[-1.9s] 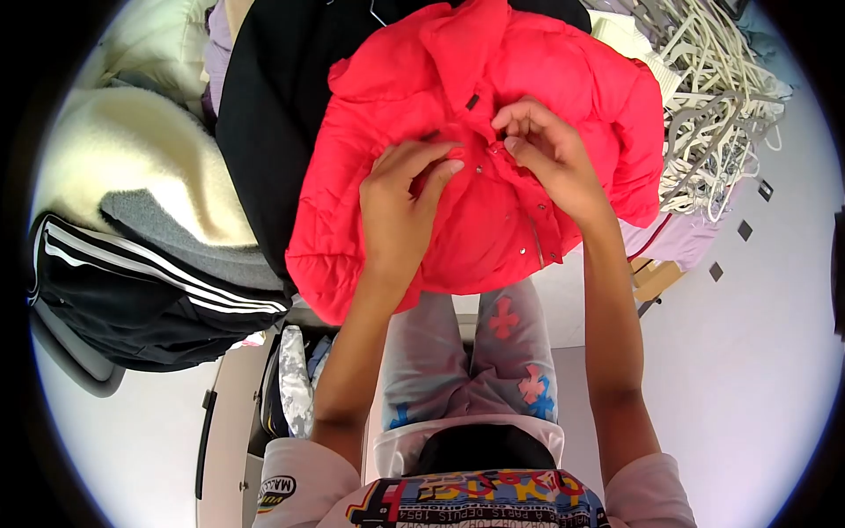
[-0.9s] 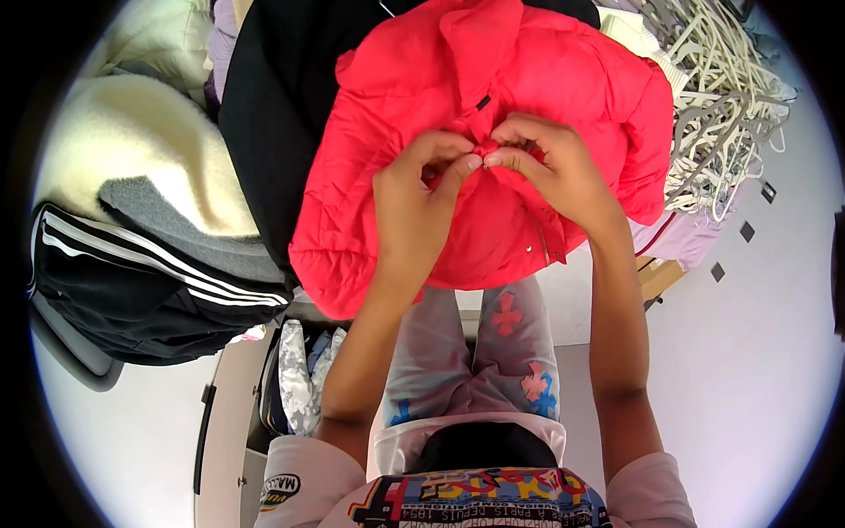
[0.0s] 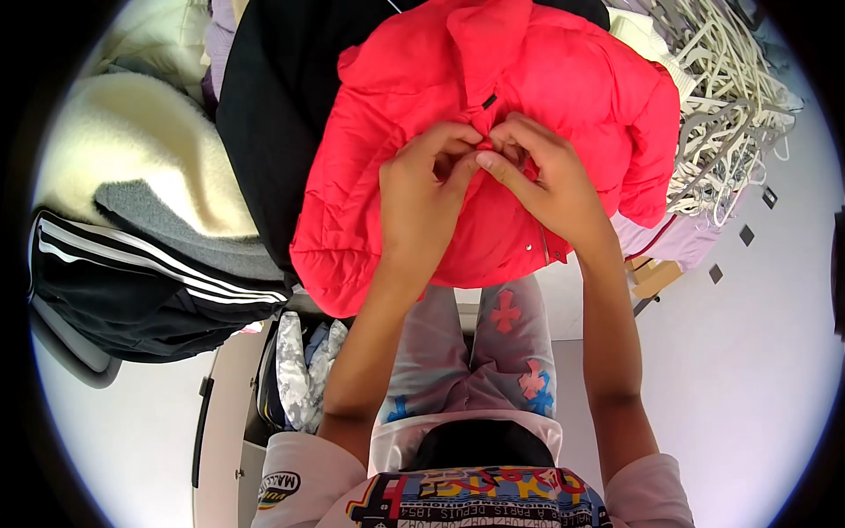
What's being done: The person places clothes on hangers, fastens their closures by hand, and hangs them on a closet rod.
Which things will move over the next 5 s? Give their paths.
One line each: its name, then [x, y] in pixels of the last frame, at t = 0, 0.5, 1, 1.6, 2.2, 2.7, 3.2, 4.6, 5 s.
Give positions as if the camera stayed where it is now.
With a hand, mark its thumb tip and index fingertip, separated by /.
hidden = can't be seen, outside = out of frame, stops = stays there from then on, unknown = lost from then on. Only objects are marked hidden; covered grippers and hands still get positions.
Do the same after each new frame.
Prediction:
red puffer jacket: [483, 140] [490, 142] [491, 142] [498, 147] [506, 146] [493, 143] [504, 149] [515, 143] [519, 139]
left hand: [477, 156]/[470, 141] [484, 169]/[478, 151] [478, 158]/[478, 151] [475, 176]/[468, 139] [499, 189]/[490, 165] [473, 158]/[463, 149] [483, 172]/[476, 170] [513, 155]/[508, 174] [508, 148]/[510, 161]
right hand: [485, 158]/[500, 156] [504, 155]/[502, 153] [490, 165]/[499, 159] [532, 172]/[548, 159] [547, 163]/[547, 147] [521, 144]/[514, 136] [518, 173]/[524, 159] [534, 181]/[543, 171] [534, 172]/[541, 161]

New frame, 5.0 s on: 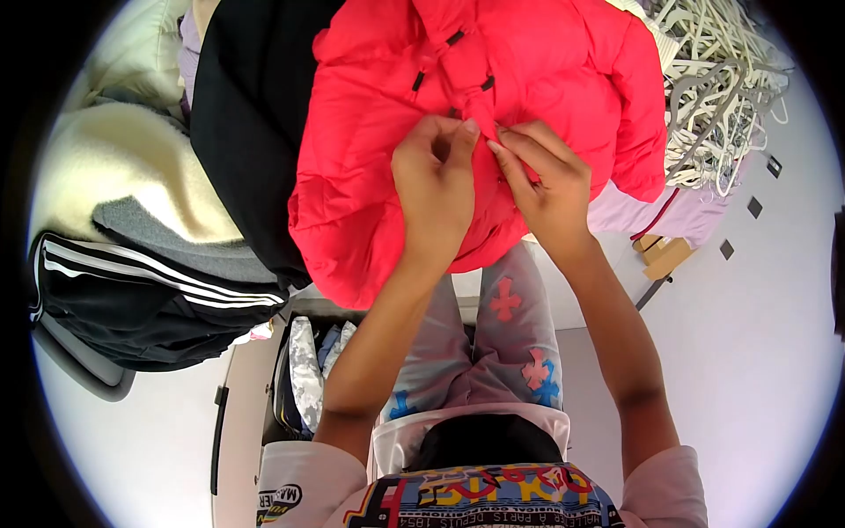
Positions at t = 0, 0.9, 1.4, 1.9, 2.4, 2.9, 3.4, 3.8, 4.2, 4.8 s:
red puffer jacket: [478, 114] [475, 106] [476, 106] [493, 116] [514, 117] [513, 121] [516, 123] [514, 122] [533, 153] [514, 163]
left hand: [468, 125]/[472, 138] [465, 112]/[465, 112] [469, 115]/[453, 121] [473, 117]/[451, 117] [487, 98]/[465, 97] [479, 98]/[457, 93] [511, 187]/[468, 173] [499, 168]/[488, 169] [513, 203]/[498, 203] [519, 195]/[497, 189]
right hand: [498, 146]/[503, 133] [498, 122]/[495, 113] [494, 171]/[477, 131] [533, 200]/[529, 171] [556, 162]/[554, 129] [534, 179]/[545, 156] [545, 176]/[554, 164] [555, 182]/[565, 174] [564, 213]/[576, 206] [561, 213]/[569, 213]

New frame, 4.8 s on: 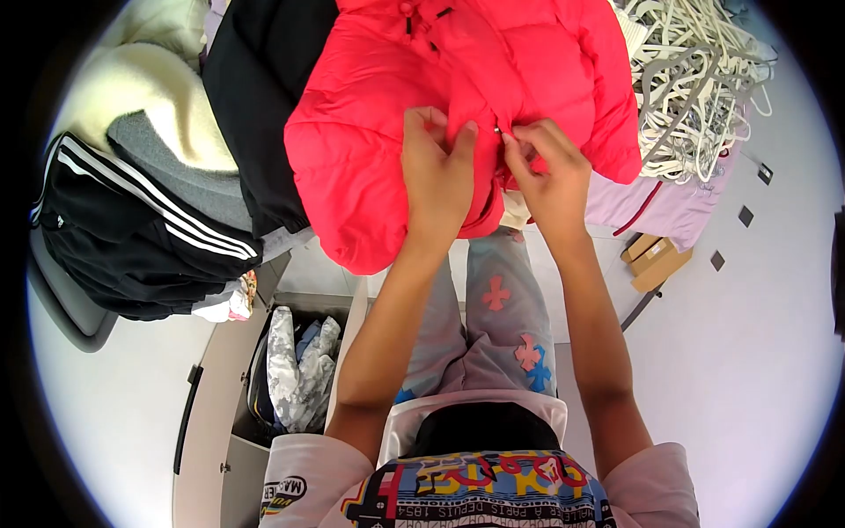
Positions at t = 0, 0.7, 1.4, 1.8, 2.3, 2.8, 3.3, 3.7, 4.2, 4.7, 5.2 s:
red puffer jacket: [462, 95] [462, 90] [475, 87] [474, 90] [478, 95] [479, 100] [495, 111] [488, 111] [490, 101] [490, 109] [497, 98]
left hand: [469, 125]/[449, 120] [472, 130]/[464, 111] [467, 123]/[460, 119] [455, 159]/[433, 139] [444, 201]/[443, 190] [498, 184]/[505, 181] [520, 197]/[511, 170] [522, 187]/[506, 193] [530, 182]/[516, 170] [518, 192]/[505, 182] [525, 192]/[511, 192]
right hand: [509, 140]/[516, 138] [497, 134]/[518, 132] [505, 110]/[514, 107] [545, 130]/[541, 136] [512, 158]/[515, 151] [546, 189]/[549, 195] [555, 195]/[564, 188] [544, 196]/[551, 183] [531, 222]/[538, 195] [582, 223]/[580, 211] [579, 221]/[577, 209]

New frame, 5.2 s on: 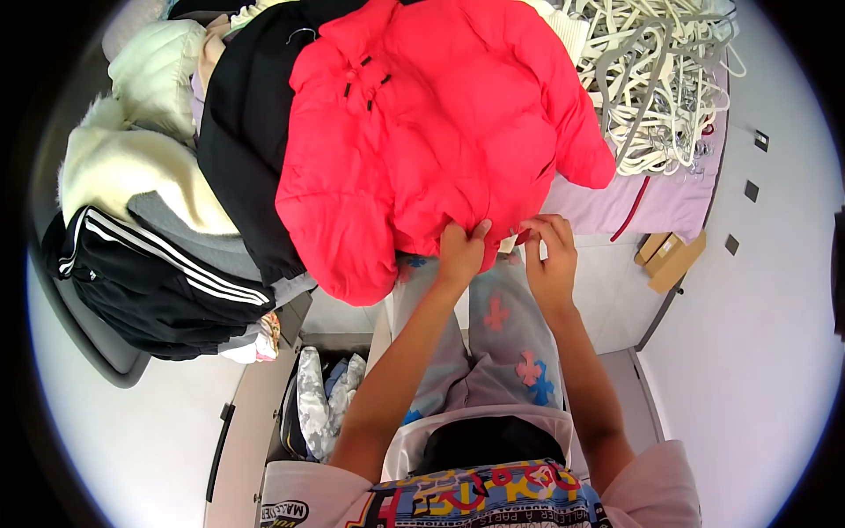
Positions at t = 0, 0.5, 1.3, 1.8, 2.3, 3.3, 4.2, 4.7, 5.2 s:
red puffer jacket: [441, 137] [443, 229] hidden outside outside outside [291, 502] [310, 483] [321, 473]
gray clothes hanger: [304, 36] [370, 122] [355, 487] hidden hidden [268, 494] [289, 471] [322, 466] [329, 468]
left hand: [487, 218]/[477, 219] [493, 313]/[478, 313] [337, 521]/[309, 522] outside outside [254, 512]/[264, 513] [276, 511]/[283, 513] [336, 494]/[336, 494] [339, 463]/[340, 468]
right hand: [534, 237]/[528, 226] [436, 93]/[431, 72] [415, 455]/[424, 442] outside outside/[347, 525] [259, 469]/[252, 464] [281, 469]/[287, 462] [304, 457]/[313, 448] [320, 450]/[327, 446]

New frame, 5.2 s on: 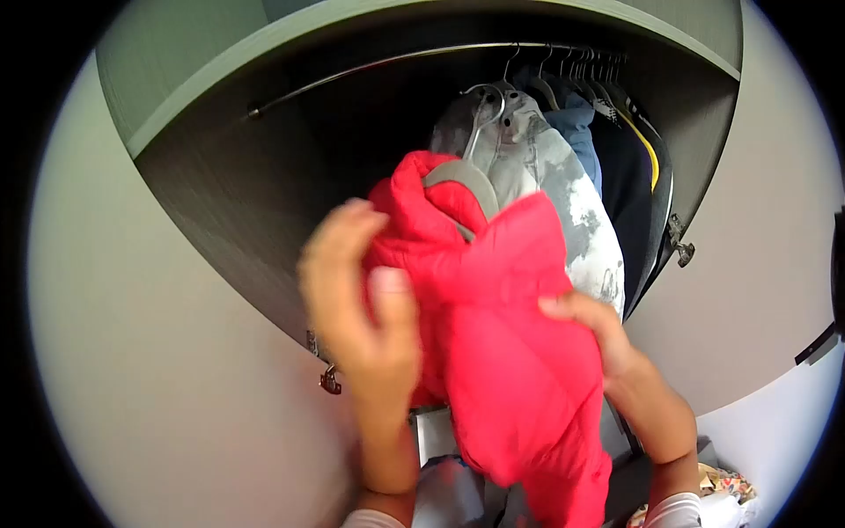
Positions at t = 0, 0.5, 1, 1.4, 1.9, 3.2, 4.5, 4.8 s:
red puffer jacket: [495, 323] [494, 277] [479, 253] [473, 257] [470, 249] [512, 421] stops
gray clothes hanger: [465, 178] [444, 84] [466, 85] [462, 87] [470, 75] hidden hidden hidden
left hand: [394, 255]/[379, 210] [481, 257]/[452, 226] [492, 269]/[472, 246] [490, 288]/[469, 265] [485, 298]/[466, 280] outside unknown
right hand: [543, 297]/[503, 306] [518, 150]/[492, 162] [506, 130]/[487, 139] [495, 138]/[474, 151] [500, 141]/[476, 156] unknown

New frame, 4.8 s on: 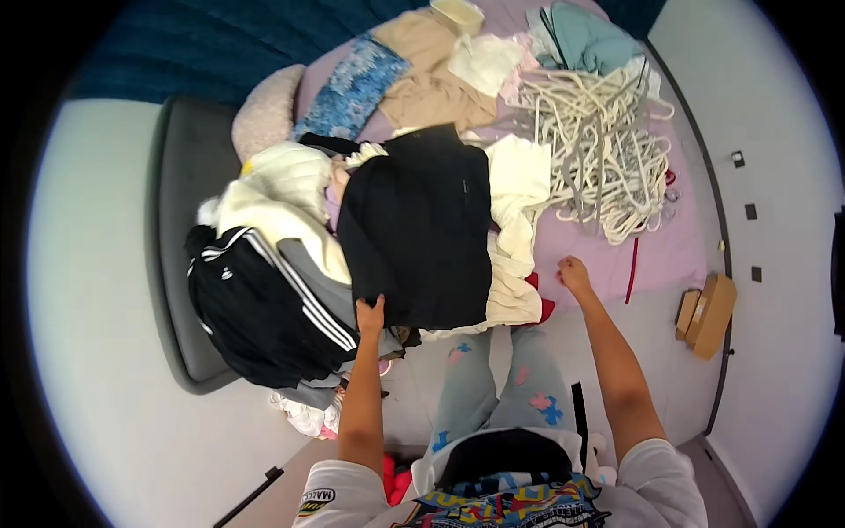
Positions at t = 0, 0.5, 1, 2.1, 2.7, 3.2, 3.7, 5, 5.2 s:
black high-collar jacket: [420, 231] [422, 226] [404, 228] [460, 255] [474, 242] [459, 248] [449, 230] [440, 246] [481, 258]
left hand: [382, 297]/[369, 301] [410, 283]/[401, 285] [210, 318]/[218, 330] [497, 275]/[485, 259] [479, 234]/[474, 237] [440, 252]/[440, 253] [434, 217]/[437, 222] [439, 238]/[438, 233] [509, 245]/[508, 231]
right hand: [559, 264]/[557, 268] [471, 267]/[482, 267] [470, 261]/[486, 265] [530, 226]/[532, 216] [529, 204]/[522, 209] [490, 223]/[496, 216] [457, 268]/[453, 246] [539, 288]/[556, 276] [620, 249]/[628, 252]

